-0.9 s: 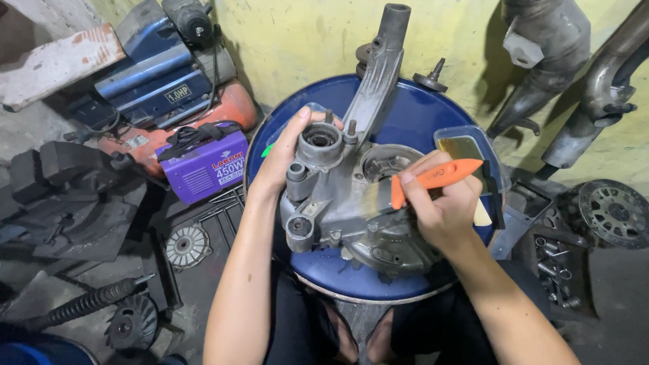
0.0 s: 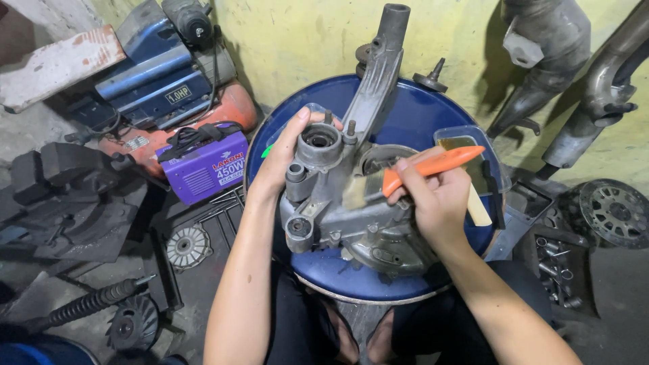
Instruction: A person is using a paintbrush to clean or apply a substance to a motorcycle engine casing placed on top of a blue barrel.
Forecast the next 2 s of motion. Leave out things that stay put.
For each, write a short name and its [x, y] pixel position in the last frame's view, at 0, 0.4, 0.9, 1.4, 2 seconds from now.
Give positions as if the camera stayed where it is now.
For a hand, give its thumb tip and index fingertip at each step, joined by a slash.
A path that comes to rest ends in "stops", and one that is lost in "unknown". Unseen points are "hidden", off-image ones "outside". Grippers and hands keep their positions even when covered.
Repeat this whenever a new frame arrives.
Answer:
orange-handled paintbrush: [411, 174] [406, 179] [408, 180] [412, 179] [395, 202]
right hand: [403, 160]/[405, 170] [401, 164]/[403, 174] [395, 167]/[399, 182] [405, 167]/[413, 172] [374, 187]/[380, 196]

